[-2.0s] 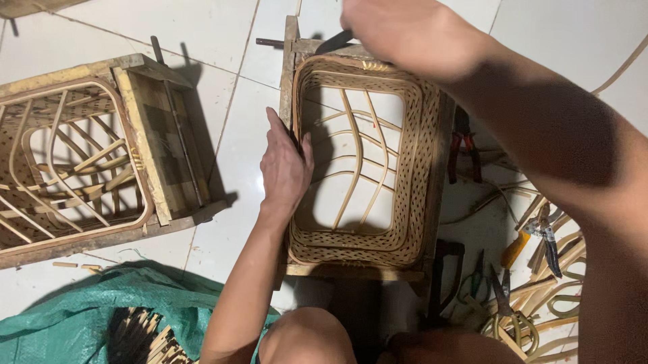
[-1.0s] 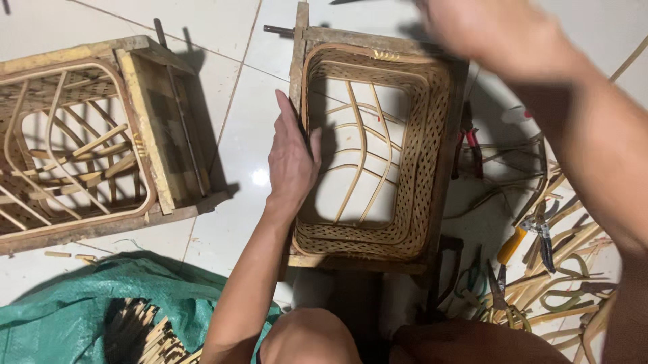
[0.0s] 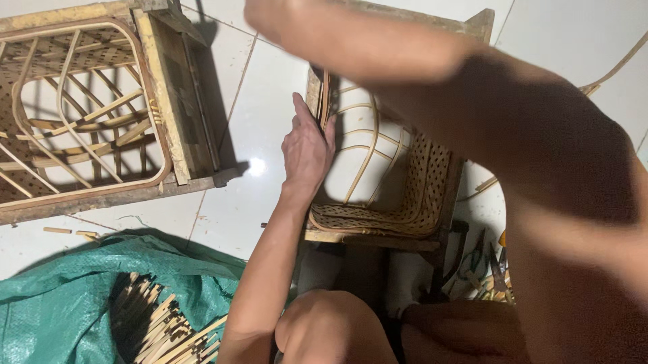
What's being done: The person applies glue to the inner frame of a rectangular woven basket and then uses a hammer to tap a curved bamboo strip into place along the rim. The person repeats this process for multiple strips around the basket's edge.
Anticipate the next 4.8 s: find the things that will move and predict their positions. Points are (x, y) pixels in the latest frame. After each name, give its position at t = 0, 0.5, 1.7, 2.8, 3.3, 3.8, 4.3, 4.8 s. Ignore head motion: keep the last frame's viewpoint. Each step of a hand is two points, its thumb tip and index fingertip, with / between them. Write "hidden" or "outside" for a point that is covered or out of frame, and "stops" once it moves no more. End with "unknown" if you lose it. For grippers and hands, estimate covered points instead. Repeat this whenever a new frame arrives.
rectangular woven basket in wooden mold: (385, 136) (385, 130) (384, 135) (369, 143) (363, 141) (404, 139) (387, 150) (378, 157)
dark-bladed knife with wooden handle: hidden hidden (590, 180) (515, 39) (548, 98) (583, 159) (515, 253) (523, 256)
left hand: (331, 121)/(291, 95) (330, 121)/(298, 83) (364, 90)/(332, 41) (428, 66)/(393, 36) (412, 70)/(385, 45) (424, 88)/(413, 73) (361, 254)/(365, 233) (297, 210)/(267, 179)

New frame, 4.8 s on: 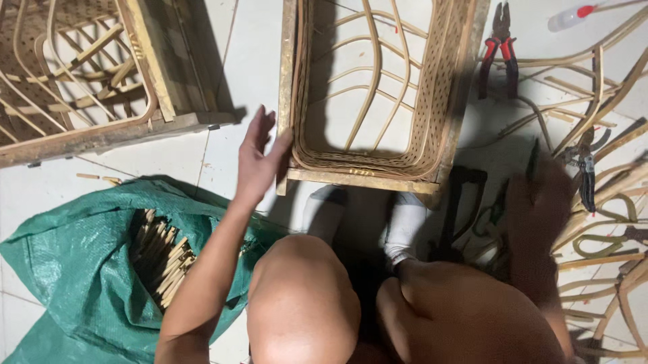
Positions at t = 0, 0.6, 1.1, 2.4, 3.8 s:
rectangular woven basket in wooden mold: (373, 76) (361, 71) (368, 46) (407, 41) (420, 35)
dark-bladed knife with wooden handle: (533, 170) (466, 177) (466, 177) (594, 179) (484, 173)
left hand: (288, 133)/(263, 106) (296, 147)/(275, 109) (313, 129)/(282, 94) (380, 155)/(390, 122) (425, 153)/(443, 133)
right hand: (515, 177)/(532, 172) (346, 184)/(336, 160) (358, 159)/(352, 133) (553, 206)/(564, 197) (491, 211)/(488, 177)

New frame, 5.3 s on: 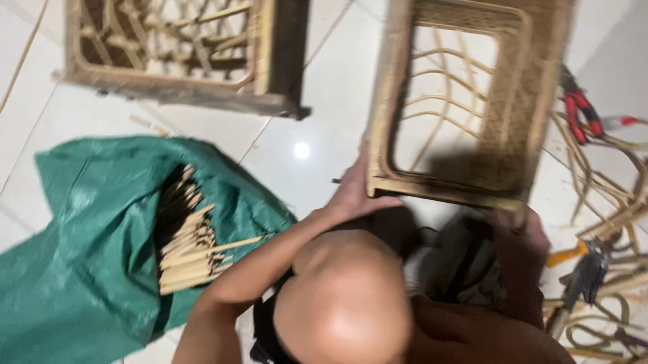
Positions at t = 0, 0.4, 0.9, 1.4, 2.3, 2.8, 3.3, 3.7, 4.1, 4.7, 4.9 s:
long bamboo strip: hidden hidden hidden hidden (479, 140) (429, 223) (484, 297) (475, 340) (450, 299) (457, 182) (448, 188)
left hand: (397, 198)/(377, 137) (326, 181)/(317, 157) (196, 193)/(185, 183) (190, 197)/(187, 180) (346, 185)/(353, 182) (258, 192)/(264, 183) outside (542, 72)/(554, 80) (409, 130)/(402, 86) (453, 62)/(468, 19) (443, 71)/(462, 23)
right hand: (498, 214)/(514, 216) (488, 232)/(494, 230) (502, 226)/(502, 221) (507, 233)/(510, 225) (512, 127)/(505, 119) unknown

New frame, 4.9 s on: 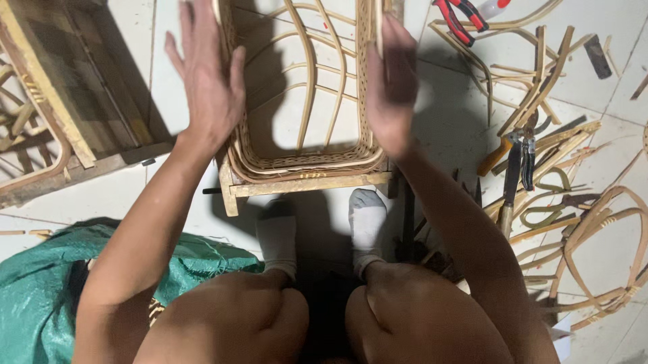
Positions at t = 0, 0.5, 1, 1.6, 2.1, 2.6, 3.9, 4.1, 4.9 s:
rectangular woven basket in wooden mold: (304, 71) (295, 61) (285, 89) (291, 90) (289, 90) (300, 108) (291, 110) (292, 106) (293, 111)
long bamboo strip: (309, 170) (310, 167) (317, 190) (326, 186) (307, 192) (325, 203) (318, 204) (317, 205) (315, 208)
left hand: (237, 52)/outside (229, 112)/(199, 56) (274, 175)/(250, 174) (311, 188)/(294, 172) (358, 201)/(351, 178) outside (348, 9)/outside outside (351, 1)/outside
right hand: (370, 50)/(377, 25) (365, 59)/(375, 23) (364, 84)/(371, 58) (367, 85)/(375, 60) (365, 89)/(372, 62) (369, 115)/(378, 86) (363, 42)/(375, 28) (369, 59)/(382, 42) (352, 16)/outside

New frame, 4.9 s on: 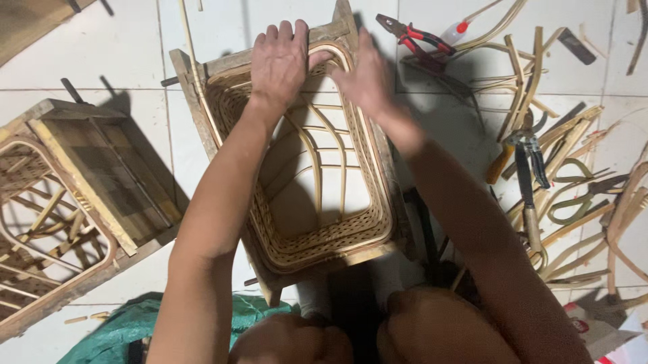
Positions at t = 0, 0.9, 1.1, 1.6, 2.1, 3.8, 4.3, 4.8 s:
rectangular woven basket in wooden mold: (299, 157) (309, 139) (305, 136) (301, 143) (296, 136) (308, 133) (308, 133) (300, 148)
long bamboo strip: (334, 254) (332, 232) (338, 225) (294, 256) (320, 237) (329, 229) (343, 227) (328, 245)
left hand: (329, 56)/(292, 32) (234, 62)/(202, 40) (215, 100)/(194, 73) (219, 119)/(181, 79) (213, 133)/(180, 90) (213, 79)/(190, 74) unknown
right hand: (333, 69)/(356, 38) (308, 177)/(308, 170) (280, 251)/(281, 239) (275, 237)/(266, 226) (237, 64)/(244, 59) (239, 161)/(257, 159) (317, 242)/(270, 234) (287, 62)/(275, 40)

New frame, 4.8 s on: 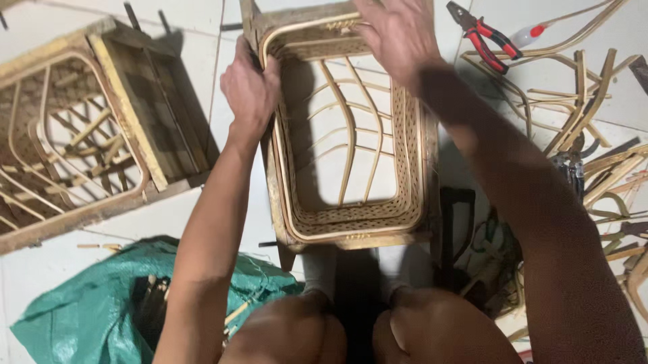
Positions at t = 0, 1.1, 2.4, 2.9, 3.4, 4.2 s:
rectangular woven basket in wooden mold: (346, 131) (351, 131) (350, 122) stops
long bamboo strip: (354, 234) (364, 233) (364, 220) stops
pruning shears with orange and black handles: (569, 167) (569, 167) (567, 166) outside (469, 143) (361, 81)
left hand: (270, 60)/(250, 38) (325, 38)/(340, 19) (325, 24)/(337, 11) unknown
right hand: (358, 41)/(352, 16) (368, 28)/(368, 23) (539, 176)/(587, 172) outside (465, 152)/(454, 136) (351, 97)/(350, 94)

